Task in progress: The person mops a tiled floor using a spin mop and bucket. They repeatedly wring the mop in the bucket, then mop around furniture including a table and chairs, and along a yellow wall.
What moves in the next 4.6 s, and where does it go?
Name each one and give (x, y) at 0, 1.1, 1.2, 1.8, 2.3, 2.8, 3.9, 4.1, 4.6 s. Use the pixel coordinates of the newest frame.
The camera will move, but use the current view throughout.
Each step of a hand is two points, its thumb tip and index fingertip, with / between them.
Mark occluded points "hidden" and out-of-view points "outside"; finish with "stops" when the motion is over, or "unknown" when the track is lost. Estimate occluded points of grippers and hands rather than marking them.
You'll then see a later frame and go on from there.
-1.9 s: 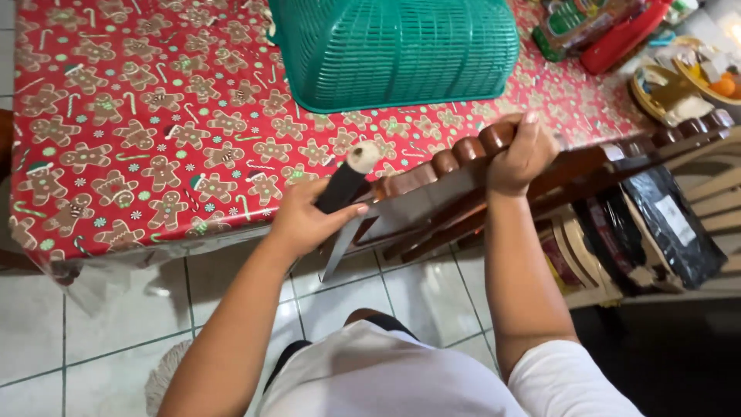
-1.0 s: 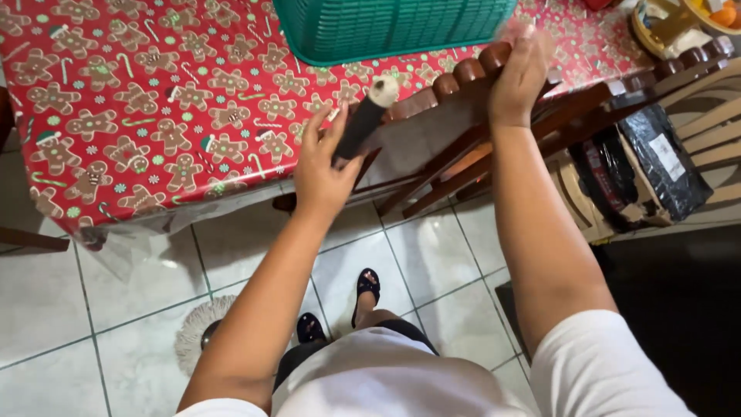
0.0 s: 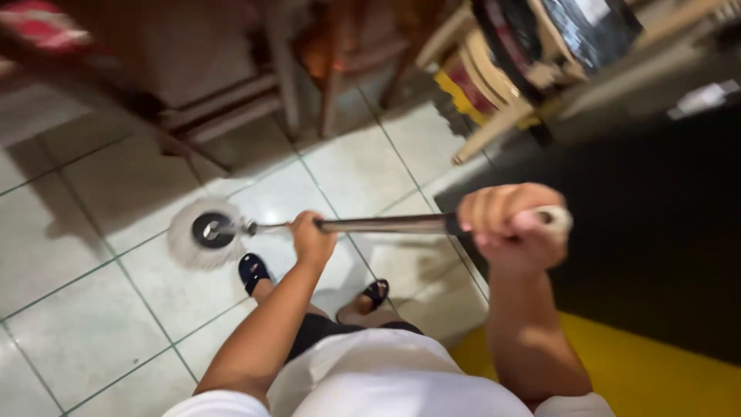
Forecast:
spin mop with metal handle: (324, 226) (484, 162) (465, 159) (471, 172) (477, 172) (419, 141) (519, 171) (491, 154) (504, 141)
left hand: (329, 228)/(324, 221) (453, 190)/(466, 174) (434, 191)/(446, 174) (455, 199)/(454, 190) (463, 196)/(460, 188) (392, 157)/(391, 140) (487, 208)/(491, 208) (466, 189)/(460, 179) (473, 170)/(473, 160)
right hand: (520, 225)/(514, 240) (584, 262)/(574, 269) (556, 246)/(539, 250) (552, 279)/(525, 263) (540, 275)/(519, 271) (479, 213)/(466, 213) (623, 286)/(592, 278) (554, 241)/(534, 239) (549, 222)/(527, 224)

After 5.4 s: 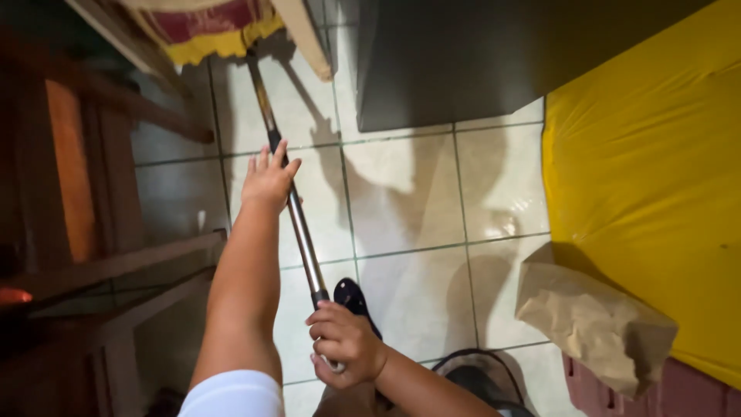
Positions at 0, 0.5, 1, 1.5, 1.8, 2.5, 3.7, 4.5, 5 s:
spin mop with metal handle: (281, 162) (314, 289) (290, 231) (231, 244) (267, 292) outside outside outside outside
left hand: (299, 200)/(298, 163) (325, 305)/(331, 290) (283, 247)/(300, 235) (258, 262)/(248, 253) (311, 288)/(291, 277) (422, 400)/(401, 405) outside (602, 398)/(614, 407) (569, 412)/outside
right hand: (314, 358)/(323, 355) outside outside outside outside unknown

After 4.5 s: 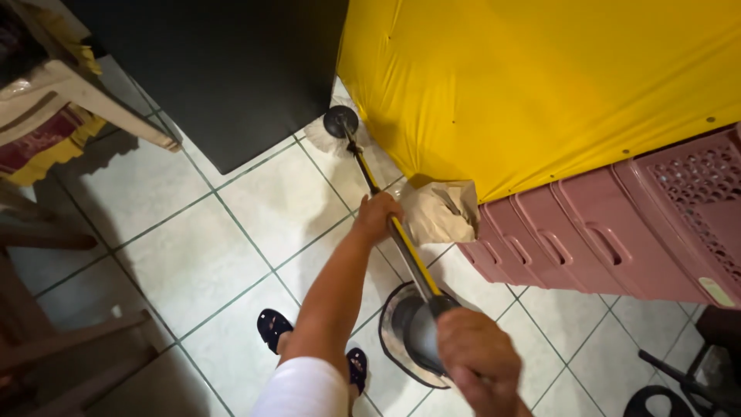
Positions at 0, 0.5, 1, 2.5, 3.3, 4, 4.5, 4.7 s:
spin mop with metal handle: (382, 203) (353, 222) (398, 222) (352, 239) (363, 220) (441, 194) (430, 181) (432, 180)
left hand: (398, 225)/(401, 224) (372, 238)/(374, 240) (415, 239)/(413, 237) (360, 250)/(367, 240) (370, 234)/(376, 228) (457, 210)/(450, 218) (442, 200)/(450, 198) (443, 204)/(436, 209)
right hand: (458, 375)/(456, 379) (503, 375)/(504, 377) (642, 373)/(614, 373) (578, 331)/(557, 330) (567, 346)/(565, 336) (670, 299)/(641, 320) (581, 288)/(575, 308) (594, 279)/(577, 304)

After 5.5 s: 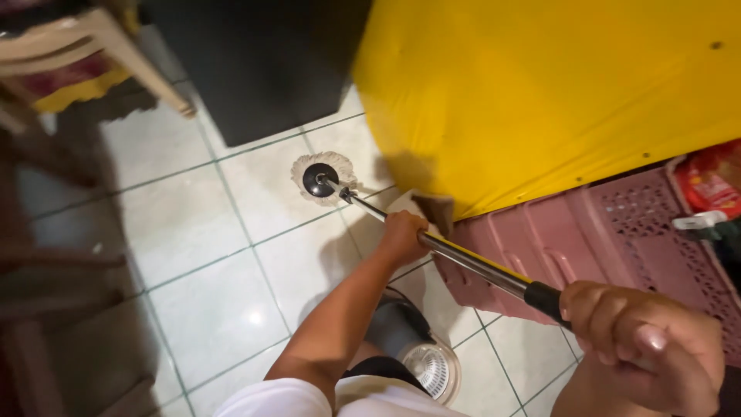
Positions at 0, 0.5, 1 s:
spin mop with metal handle: (403, 229) outside outside
left hand: (427, 243)/(421, 242) (332, 368)/(327, 366) (343, 359)/(335, 372)
right hand: (639, 331)/(631, 360) outside outside

